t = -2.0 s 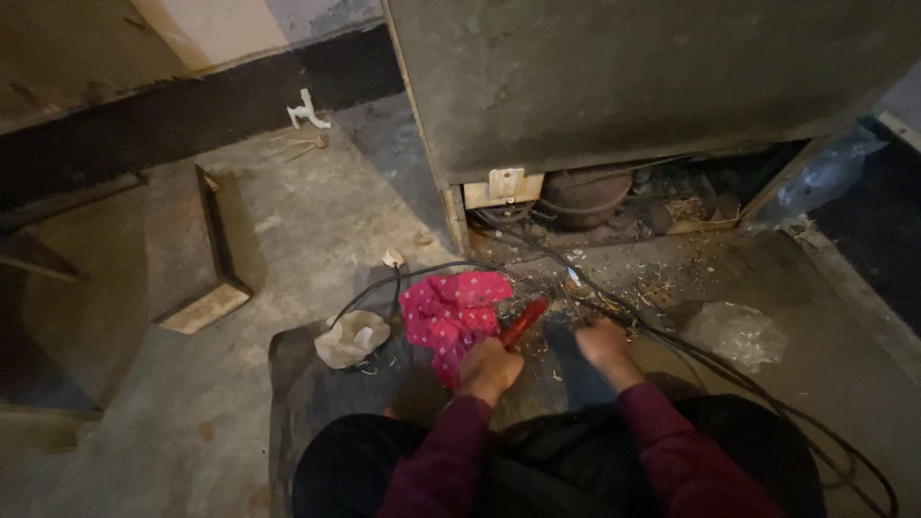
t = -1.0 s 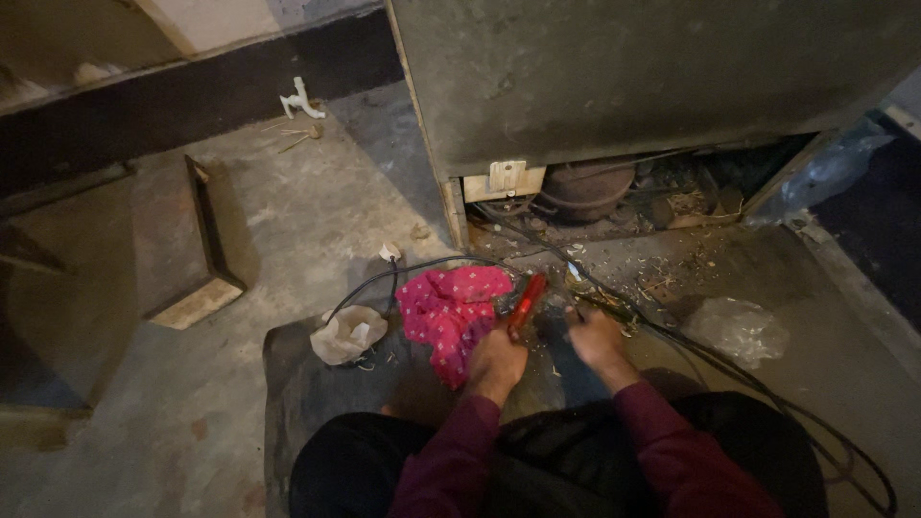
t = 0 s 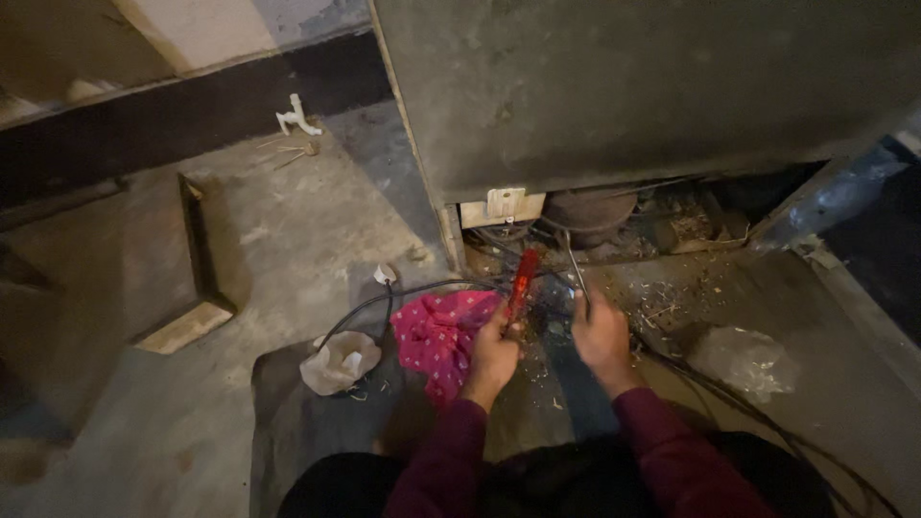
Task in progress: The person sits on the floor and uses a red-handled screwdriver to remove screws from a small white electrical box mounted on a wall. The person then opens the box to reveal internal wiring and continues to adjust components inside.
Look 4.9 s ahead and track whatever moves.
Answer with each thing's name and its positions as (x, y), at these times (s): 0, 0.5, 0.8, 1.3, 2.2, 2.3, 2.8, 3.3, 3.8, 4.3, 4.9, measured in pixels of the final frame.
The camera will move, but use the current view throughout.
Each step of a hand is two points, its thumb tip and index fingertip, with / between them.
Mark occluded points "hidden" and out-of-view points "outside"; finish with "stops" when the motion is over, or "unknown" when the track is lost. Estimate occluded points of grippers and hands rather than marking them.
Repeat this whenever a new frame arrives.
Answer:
red-handled screwdriver: (524, 278) (522, 273) (530, 302) (560, 333) (571, 353) (571, 355) (578, 369) (543, 436) (552, 417) (534, 387) (526, 333)
metal wrench: (576, 270) (558, 273) (567, 317) (594, 359) (602, 346) (603, 352) (609, 349) (614, 346) (570, 365) hidden hidden
left hand: (519, 326)/(512, 299) (521, 316)/(512, 293) (521, 345)/(522, 321) (557, 394)/(570, 351) (551, 355)/(555, 350) (549, 353)/(549, 338) (569, 360)/(565, 349) (507, 345)/(534, 352) (563, 369)/(569, 380) (534, 350)/(520, 311) (525, 342)/(525, 333)
right hand: (578, 288)/(587, 271) (564, 294)/(566, 291) (567, 324)/(572, 322) (575, 350)/(567, 349) (612, 340)/(596, 335) (620, 338)/(603, 333) (593, 349)/(617, 335) (602, 342)/(604, 346) (567, 370)/(556, 376) (550, 360)/(531, 375) (527, 347)/(519, 326)

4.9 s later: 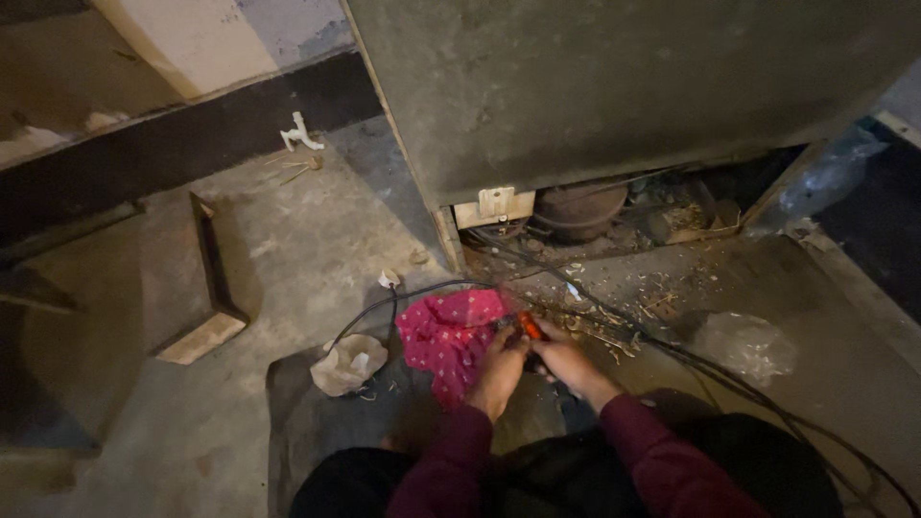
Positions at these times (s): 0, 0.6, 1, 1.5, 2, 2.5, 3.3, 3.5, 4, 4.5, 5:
red-handled screwdriver: (530, 328) (539, 302) (527, 316) (532, 308) (555, 329) (577, 307) (552, 307) (551, 307) (555, 299) (533, 318) (546, 298)
left hand: (527, 336)/(528, 328) (524, 335)/(520, 327) (522, 331)/(521, 317) (513, 326)/(511, 319) (512, 327)/(509, 320) (516, 329)/(511, 320) (522, 331)/(517, 323) stops
right hand: (530, 341)/(523, 322) (537, 314)/(547, 294) (526, 325)/(532, 303) (528, 317)/(536, 299) (555, 348)/(559, 319) (580, 319)/(582, 294) (544, 315)/(553, 292) (543, 313)/(555, 290) (547, 305)/(561, 283) (530, 324)/(538, 301) (539, 305)/(547, 283)

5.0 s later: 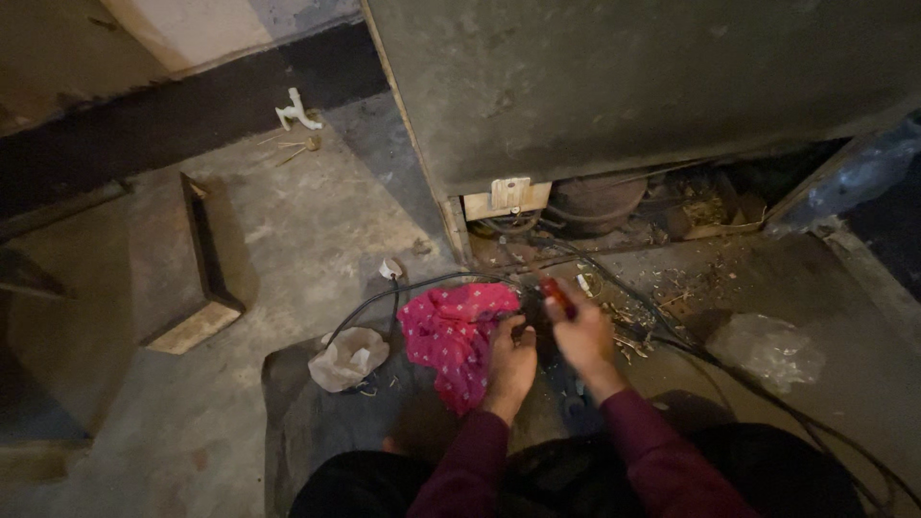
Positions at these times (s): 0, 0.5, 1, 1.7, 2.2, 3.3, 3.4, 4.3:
red-handled screwdriver: (555, 296) (578, 328) (615, 348) (652, 347) (642, 311) (562, 372) (562, 376) (750, 349)
left hand: (529, 332)/(521, 322) (512, 345)/(501, 322) (551, 384)/(541, 348) (554, 372)/(557, 344) (553, 363)/(555, 335) (541, 375)/(519, 309) (531, 362)/(527, 325) (603, 371)/(604, 359)
right hand: (547, 305)/(556, 281) (573, 334)/(582, 308) (612, 354)/(619, 334) (649, 355)/(664, 334) (642, 323)/(655, 304) (560, 392)/(560, 350) (562, 400)/(557, 360) (832, 331)/(799, 329)

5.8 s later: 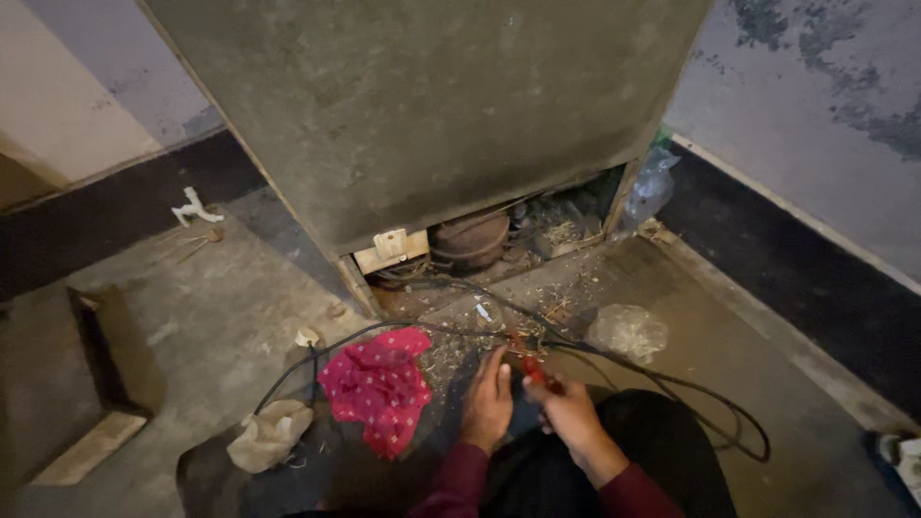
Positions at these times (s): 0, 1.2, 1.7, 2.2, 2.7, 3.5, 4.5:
red-handled screwdriver: (535, 374) (561, 280) (573, 246) (557, 244) (578, 253) (514, 393) (474, 406)
pink polka-dot cloth: (376, 386) (376, 386) (376, 386) (376, 386) (376, 386) (376, 371) (386, 349)
left hand: (505, 366)/(502, 344) (517, 294)/(522, 249) (524, 280)/(521, 254) (526, 290)/(519, 265) (525, 283)/(526, 253) (426, 397)/(417, 398) (396, 356)/(395, 350)
right hand: (527, 382)/(526, 383) (558, 289)/(564, 277) (579, 261)/(589, 267) (561, 249)/(562, 238) (586, 265)/(587, 251) (516, 406)/(515, 380) (478, 416)/(473, 391)

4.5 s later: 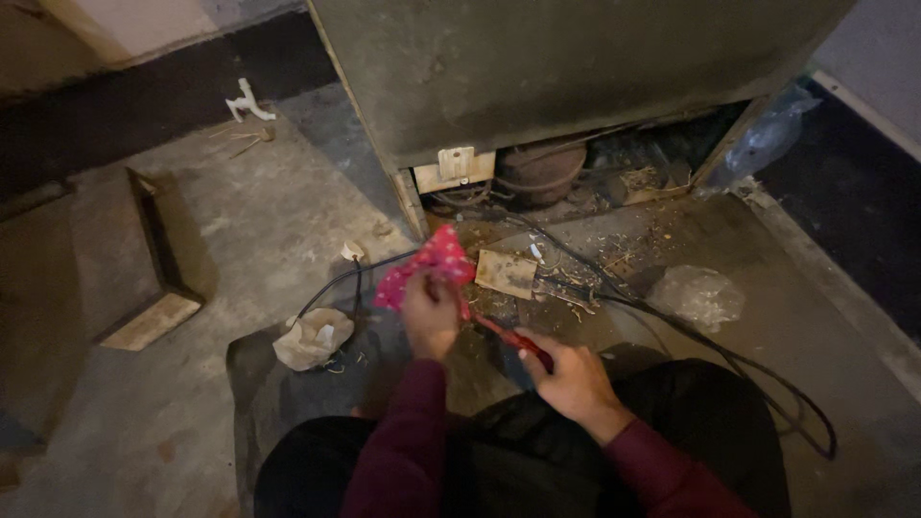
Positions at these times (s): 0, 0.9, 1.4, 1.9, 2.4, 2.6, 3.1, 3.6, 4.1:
red-handled screwdriver: (518, 342) (612, 295) (565, 321) (559, 328) (564, 318) (573, 311) (603, 286) (559, 313) (539, 320)
pink polka-dot cloth: (429, 270) (589, 235) (522, 254) (493, 273) (505, 269) (516, 268) (524, 268) stops
small beige box cover: (507, 273) (511, 267) (465, 268) (467, 275) (470, 281) (472, 284) hidden hidden hidden
left hand: (439, 279)/(438, 272) (487, 314)/(487, 299) (494, 310)/(476, 268) (463, 303)/(448, 283) (492, 303)/(486, 272) (507, 313)/(493, 262) (505, 308)/(490, 258) (502, 308)/(488, 258) (503, 307)/(479, 264)
right hand: (522, 354)/(519, 327) (612, 304)/(621, 291) (570, 332)/(568, 308) (564, 336)/(560, 317) (569, 325)/(572, 307) (575, 319)/(580, 301) (597, 292)/(605, 275) (554, 323)/(564, 293) (536, 345)/(546, 303)

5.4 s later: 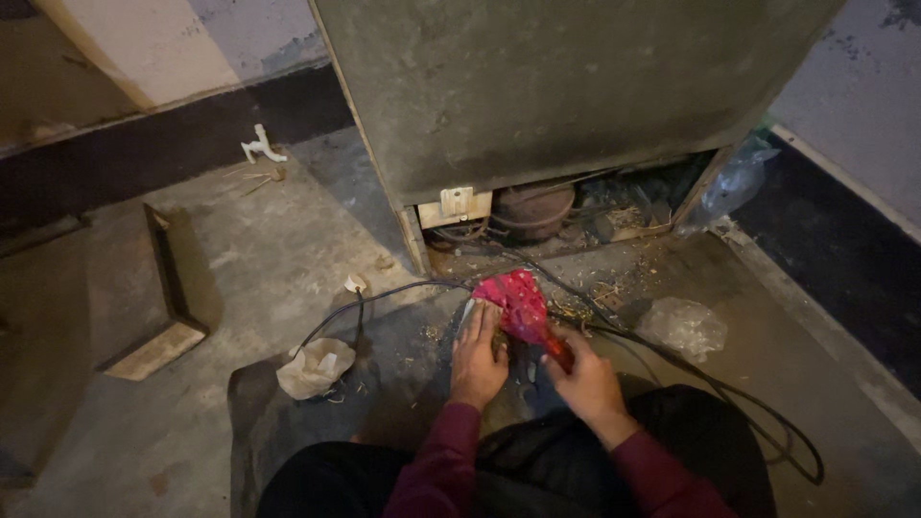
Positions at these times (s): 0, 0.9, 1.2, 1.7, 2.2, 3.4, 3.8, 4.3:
red-handled screwdriver: (555, 348) (563, 287) (558, 265) (556, 249) (546, 252) (536, 295) (534, 285) (539, 287)
left hand: (502, 347)/(488, 300) (506, 346)/(508, 303) (510, 337)/(516, 289) (510, 303)/(506, 257) (497, 298)/(480, 258) (503, 301)/(481, 259) stops
right hand: (547, 361)/(559, 330) (567, 301)/(574, 282) (567, 273)/(578, 257) (570, 263)/(580, 245) (559, 266)/(566, 248) (535, 306)/(551, 306) (531, 297)/(536, 273) (540, 300)/(554, 303)

